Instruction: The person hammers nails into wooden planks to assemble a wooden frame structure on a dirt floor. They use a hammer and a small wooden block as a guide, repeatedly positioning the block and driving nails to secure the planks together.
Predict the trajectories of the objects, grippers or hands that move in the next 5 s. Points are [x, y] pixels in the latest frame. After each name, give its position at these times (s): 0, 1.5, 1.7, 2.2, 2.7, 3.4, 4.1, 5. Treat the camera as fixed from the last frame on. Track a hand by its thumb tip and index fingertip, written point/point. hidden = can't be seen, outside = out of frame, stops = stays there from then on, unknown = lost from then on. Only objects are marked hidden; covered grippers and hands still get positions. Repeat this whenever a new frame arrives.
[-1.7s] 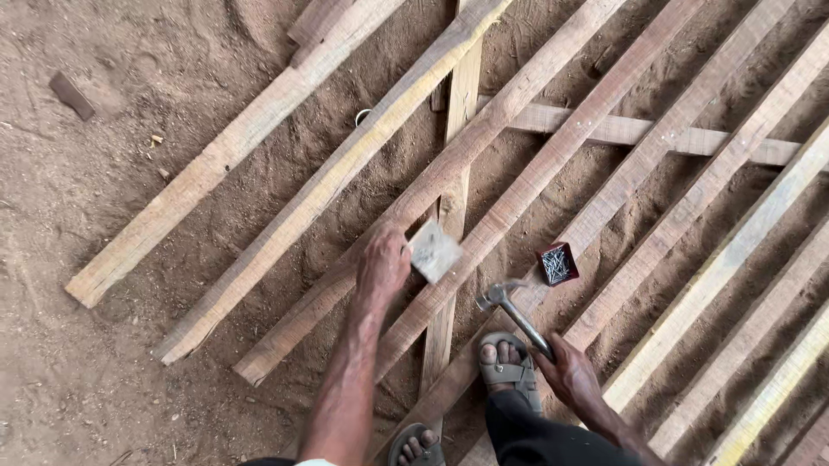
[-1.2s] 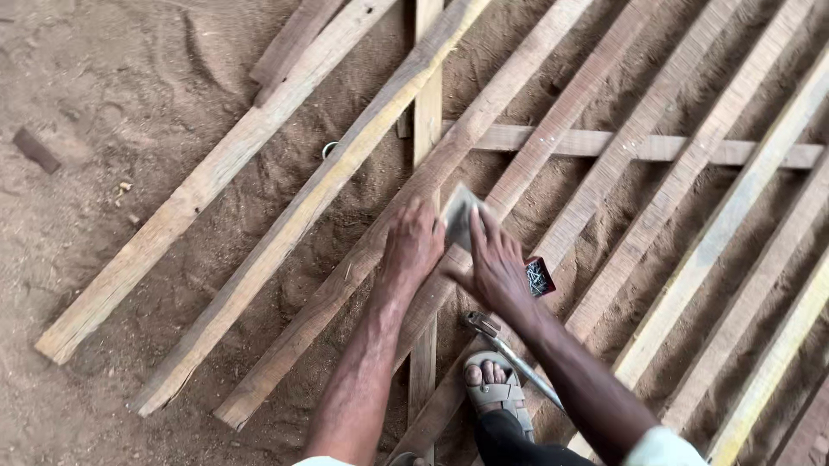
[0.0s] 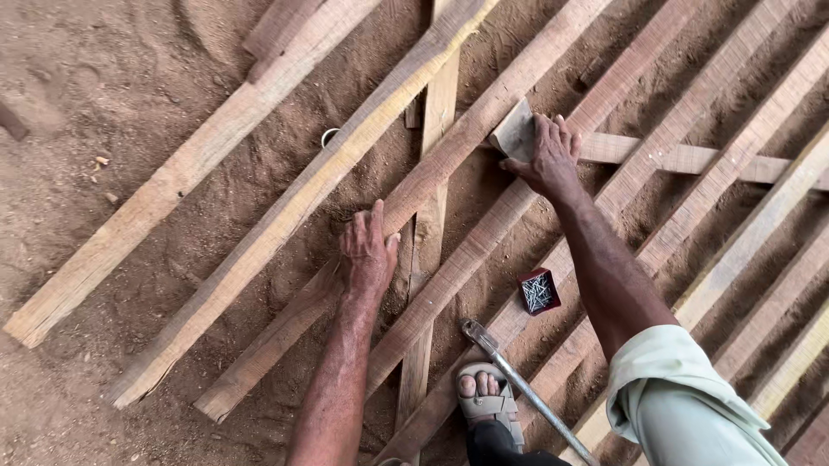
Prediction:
small grey wooden block: [517, 132] [509, 141] [512, 137] [518, 138] [529, 134] [533, 145] [533, 154] [533, 154]
reddish-brown wooden plank: [427, 175] [468, 139] [477, 122] [483, 127] [483, 133] [524, 95] [497, 103] [505, 115]
left hand: [395, 238]/[377, 200] [410, 233]/[395, 193] [442, 184]/[432, 148] [392, 226]/[374, 229] [381, 236]/[363, 247] [402, 219]/[395, 218] [397, 217]/[382, 203] [379, 223]/[371, 203]
right hand: [499, 167]/[540, 115] [489, 174]/[532, 128] [491, 174]/[533, 129] [497, 171]/[538, 124] [509, 166]/[551, 121] [505, 179]/[545, 131] [597, 207]/[593, 202] [540, 303]/[551, 302]

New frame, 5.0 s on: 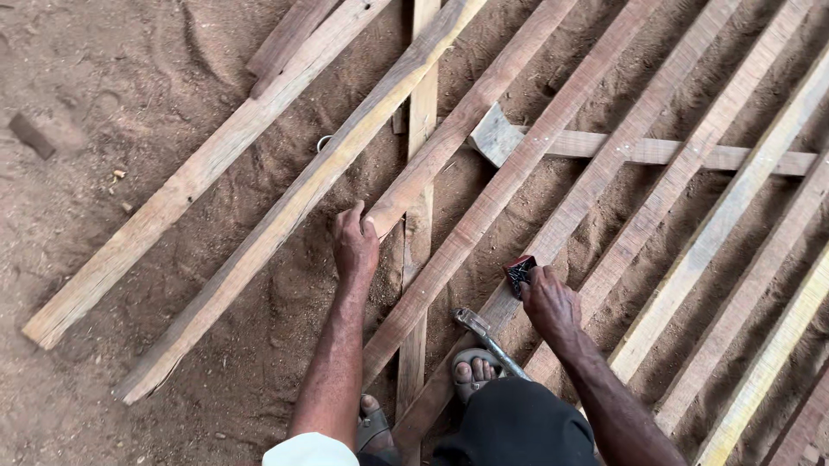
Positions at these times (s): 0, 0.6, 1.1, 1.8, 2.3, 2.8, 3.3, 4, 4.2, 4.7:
metal claw hammer: [497, 351] [497, 351] [497, 351] [491, 357] [488, 358] [497, 276] [497, 254] [510, 292] [514, 275] [472, 236]
reddish-brown wooden plank: [473, 110] [487, 104] [474, 114] [475, 100] [502, 83] [519, 67] [532, 73] [504, 81] [495, 98] [490, 103]
left hand: [365, 218]/[357, 200] [377, 218]/[374, 215] [440, 248]/[439, 234] [399, 207]/[399, 202] [397, 208]/[396, 202] [381, 203]/[382, 199] [392, 214]/[390, 214] [398, 182]/[399, 177] [393, 190]/[395, 185] [413, 204]/[411, 195]
right hand: [523, 285]/[534, 284] [528, 290]/[534, 287] [493, 253]/[492, 256] [500, 358]/[503, 349] [493, 379]/[498, 363] [504, 299]/[505, 280] [498, 274]/[499, 263] [511, 315]/[514, 292] [515, 303]/[519, 273] [483, 273]/[482, 234]

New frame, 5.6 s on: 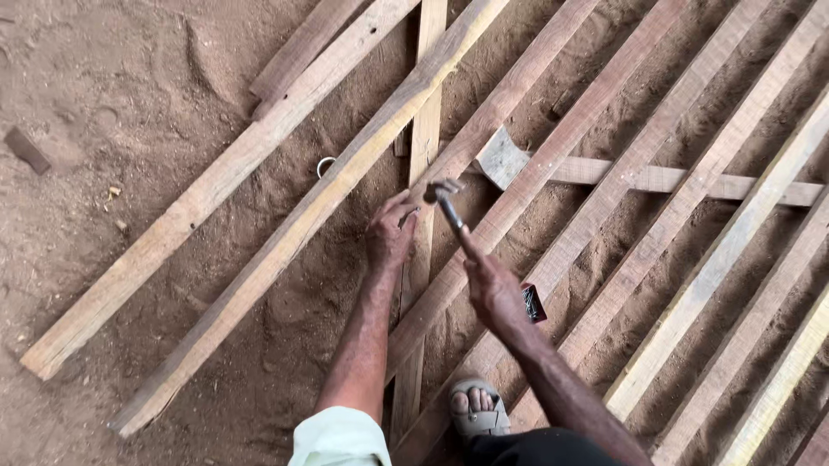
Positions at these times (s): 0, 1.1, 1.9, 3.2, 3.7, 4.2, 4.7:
metal claw hammer: [459, 228] [448, 244] [461, 247] [488, 341] [468, 326] [514, 215] [507, 180]
reddish-brown wooden plank: [499, 104] [493, 118] [509, 122] [499, 108] stops
left hand: [415, 212]/[414, 202] [399, 223]/[394, 219] [412, 233]/[405, 214] [510, 284]/[511, 279] [429, 181]/[430, 179] [437, 167]/[437, 162] [454, 158]/[452, 150]
right hand: [474, 267]/[472, 250] [454, 271]/[452, 251] [469, 291]/[473, 271] [517, 301]/[515, 297] [487, 363]/[491, 348] [526, 286]/[539, 242] [516, 236]/[517, 202]

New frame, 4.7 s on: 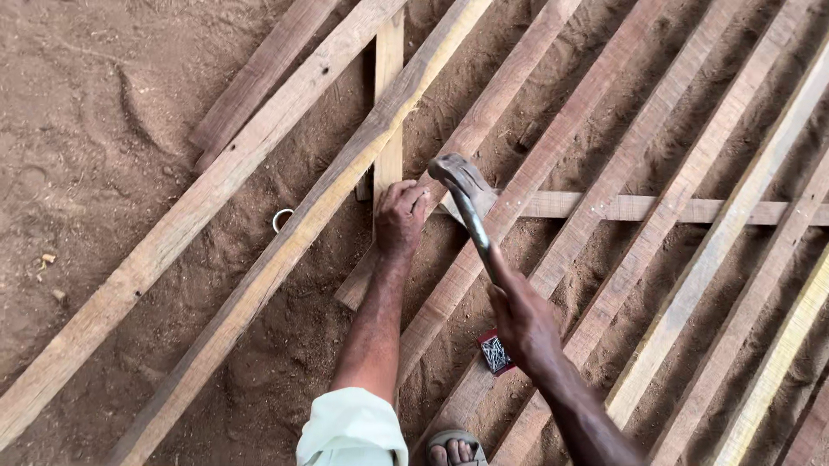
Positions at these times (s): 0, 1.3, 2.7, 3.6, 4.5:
metal claw hammer: [478, 233] [441, 235] [459, 357] [459, 357] [437, 286]
left hand: [424, 199]/[421, 191] [407, 258]/[406, 224] [387, 293]/[391, 277] [457, 323]/[456, 317] [394, 240]/[393, 232]
right hand: [490, 292]/[489, 257] [461, 282]/[455, 243] [502, 348]/[513, 344] [485, 354]/[486, 335] [457, 340]/[453, 306]

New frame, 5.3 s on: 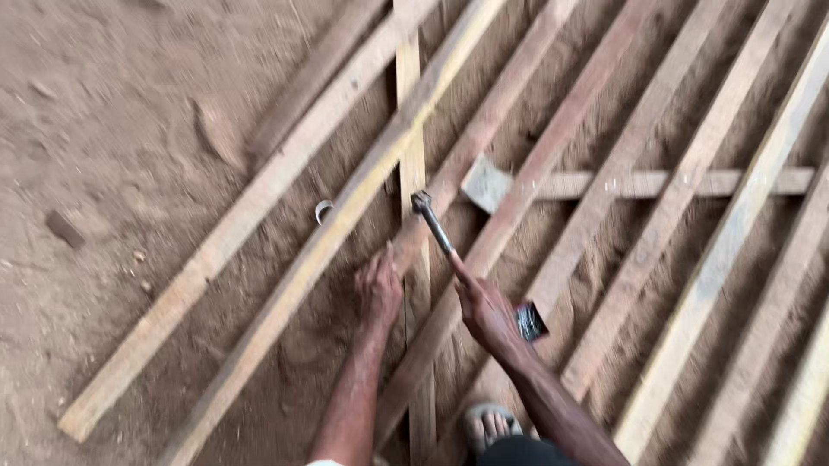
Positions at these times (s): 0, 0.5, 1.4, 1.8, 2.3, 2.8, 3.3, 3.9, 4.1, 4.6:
metal claw hammer: [444, 243] [451, 228] [464, 273] [571, 250] [592, 291] [603, 240] stops
small grey wooden block: [486, 184] [486, 184] [486, 184] [486, 184] [486, 184] [495, 155] [489, 157] [494, 153] [503, 154] outside
yellow-streaked wooden plank: [343, 216] [343, 216] [343, 216] [343, 216] [321, 208] [413, 104] [457, 55] [486, 7] outside outside
short white pipe piece: [324, 211] [324, 211] [324, 211] [324, 211] [324, 211] [324, 211] [324, 211] [324, 211] [319, 209] [306, 202]
left hand: [393, 264]/[388, 241] [394, 264]/[378, 232] [333, 206]/[318, 192] [291, 186]/[285, 181] [329, 275]/[296, 238] [320, 294]/[291, 264] [398, 184]/[376, 156] [395, 206]/[368, 176] [390, 206]/[367, 179] [369, 208]/[357, 193]
right hand: [462, 281]/[455, 247] [479, 286]/[479, 255] [486, 300]/[491, 302] [581, 273]/[588, 277] [584, 260]/[609, 238] [499, 214]/[525, 166] [490, 216]/[515, 171] [498, 201]/[523, 152] [498, 203]/[520, 158] outside

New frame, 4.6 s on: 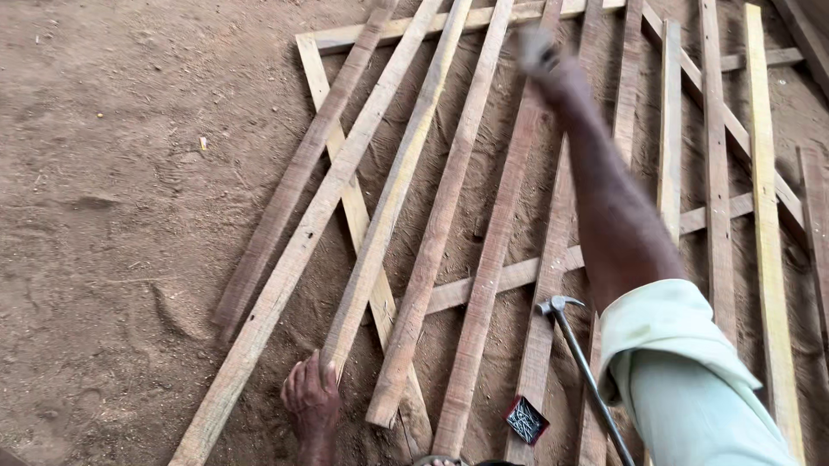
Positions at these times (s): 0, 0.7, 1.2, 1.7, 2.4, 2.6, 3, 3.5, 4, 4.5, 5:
small grey wooden block: [536, 49] [431, 337] [428, 340] [417, 328] [466, 242] [565, 116] [570, 109] [515, 180] [463, 246] [414, 310] [392, 312]
yellow-streaked wooden plank: [403, 168] [375, 232] [375, 232] [403, 208] [436, 184] [437, 181] [438, 179] [427, 191] [435, 194] [413, 224] [393, 234]
short white pipe piece: [282, 398] [261, 412] outside hidden hidden hidden hidden hidden hidden hidden hidden
left hand: [331, 373]/[316, 359] [259, 409]/[252, 401] outside [347, 383]/[318, 360] [361, 384]/[335, 358] [359, 385]/[334, 362] [363, 380]/[337, 357] [355, 363]/[326, 343] [357, 376]/[327, 355] [352, 390]/[327, 365] [363, 366]/[337, 341]
right hand: [514, 91]/[530, 81] [439, 359]/[445, 305] [438, 362]/[444, 311] [418, 353]/[429, 305] [461, 246]/[472, 235] [542, 134]/[582, 109] [551, 132]/[590, 102] [788, 114]/outside unknown

